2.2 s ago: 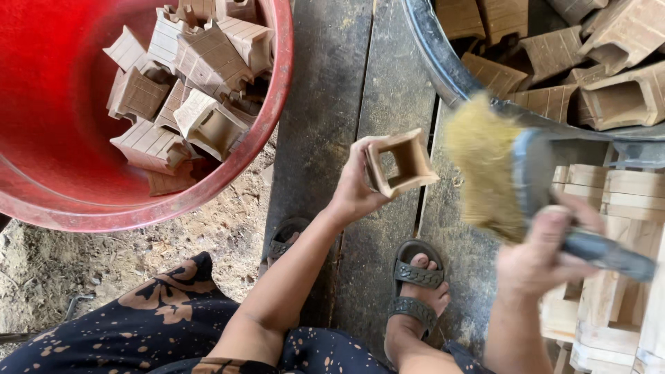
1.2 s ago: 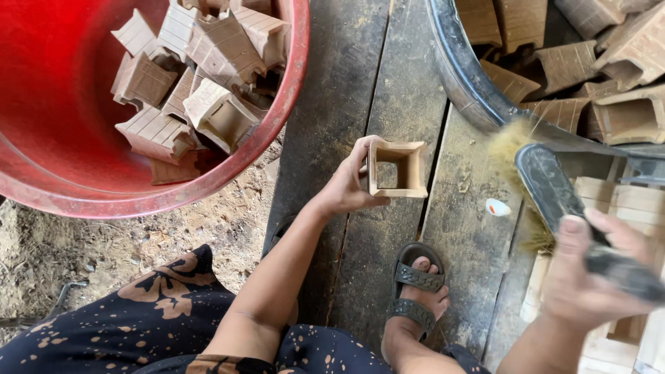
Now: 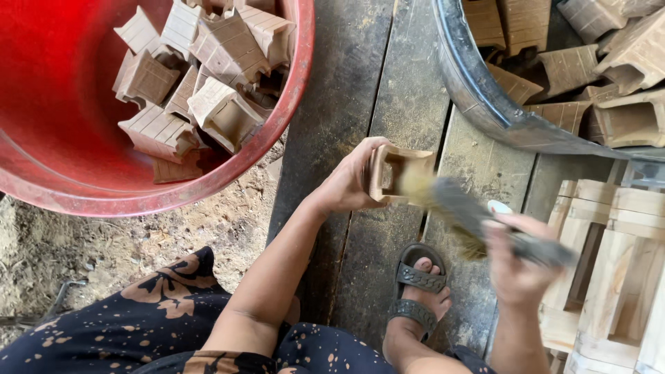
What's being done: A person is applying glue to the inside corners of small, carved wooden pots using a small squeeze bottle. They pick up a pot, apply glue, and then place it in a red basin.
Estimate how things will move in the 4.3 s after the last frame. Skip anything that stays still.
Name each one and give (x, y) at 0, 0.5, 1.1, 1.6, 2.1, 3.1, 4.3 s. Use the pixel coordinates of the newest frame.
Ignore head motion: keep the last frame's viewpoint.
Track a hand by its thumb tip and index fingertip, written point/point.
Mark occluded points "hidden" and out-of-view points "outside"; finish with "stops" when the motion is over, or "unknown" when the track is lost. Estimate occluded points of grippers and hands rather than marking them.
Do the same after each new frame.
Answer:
carved square wooden pot: (400, 173) (399, 170) (399, 191) (405, 178) (399, 177) (389, 164) (407, 166)
hand brush with dark handle and yellow bristles: (468, 216) (510, 220) (487, 202) (492, 206) (491, 205) (452, 198) (461, 200)
left hand: (388, 203)/(394, 149) (390, 200)/(388, 148) (382, 203)/(402, 179) (406, 199)/(400, 156) (388, 190)/(395, 156) (369, 148)/(391, 147) (380, 154)/(393, 143)
right hand: (496, 228)/(496, 223) (541, 236)/(547, 238) (508, 213)/(510, 210) (511, 246)/(514, 234) (523, 231)/(527, 224) (475, 209)/(479, 212) (477, 216)/(480, 209)

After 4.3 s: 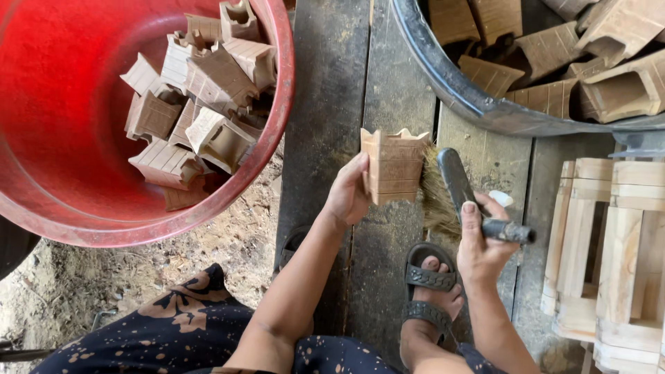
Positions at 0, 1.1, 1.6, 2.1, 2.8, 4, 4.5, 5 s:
carved square wooden pot: (394, 165) (284, 99) (320, 145) (319, 159) (330, 142) (321, 164) (327, 163) (342, 163)
hand brush with dark handle and yellow bristles: (457, 192) (483, 269) (516, 306) (516, 306) (516, 306) hidden hidden hidden
left hand: (365, 156)/(378, 145) (292, 148)/(264, 52) (321, 200)/(292, 111) (326, 194)/(301, 138) (333, 174)/(309, 117) (324, 195)/(302, 143) (331, 190)/(310, 140) (345, 188)/(326, 140)
right hand: (466, 206)/(470, 199) (506, 320)/(509, 288) (555, 289)/(559, 243) (404, 183)/(430, 169) (407, 164)/(410, 166) unknown

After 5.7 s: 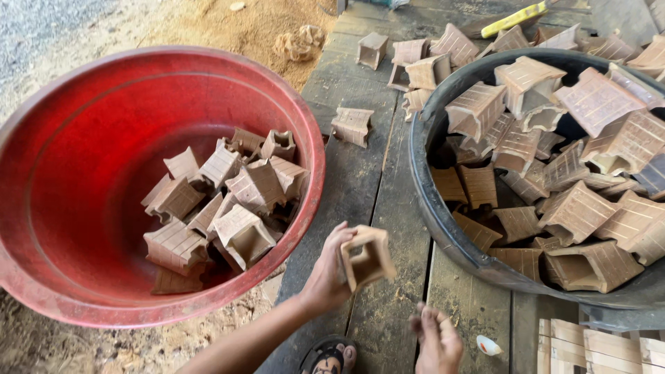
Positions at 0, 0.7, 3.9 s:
carved square wooden pot: (367, 257) (376, 235) (356, 292)
left hand: (370, 279)/(352, 236) (378, 261)/(364, 224) (343, 310)/(350, 268)
right hand: (428, 315)/(424, 308) (411, 266)/(410, 260) unknown

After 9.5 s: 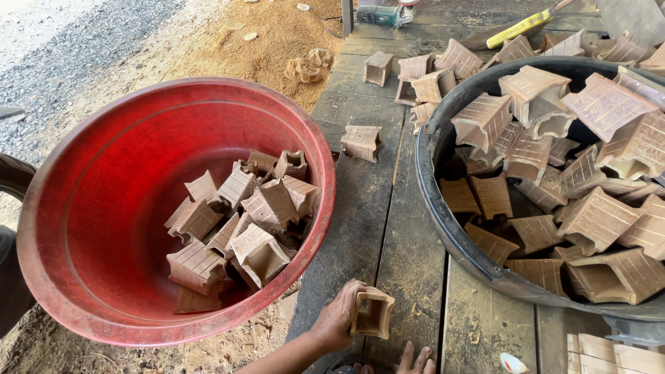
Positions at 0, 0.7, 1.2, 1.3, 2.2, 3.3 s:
carved square wooden pot: (372, 313) (357, 284) (369, 274) (373, 271) (378, 260) (375, 270)
small white glue squeeze bottle: (513, 364) (513, 364) (513, 364) (513, 364) (513, 364) (427, 320)
left hand: (357, 333)/(365, 287) (352, 305)/(346, 265) (366, 295)/(358, 253) (363, 293)/(361, 250) (383, 285)/(360, 237) (367, 291)/(360, 249)
right hand: (366, 365)/(412, 345) (421, 331)/(428, 323) (420, 303)/(417, 306) (418, 302)/(415, 303) (428, 318)/(453, 307) (419, 325)/(434, 317)

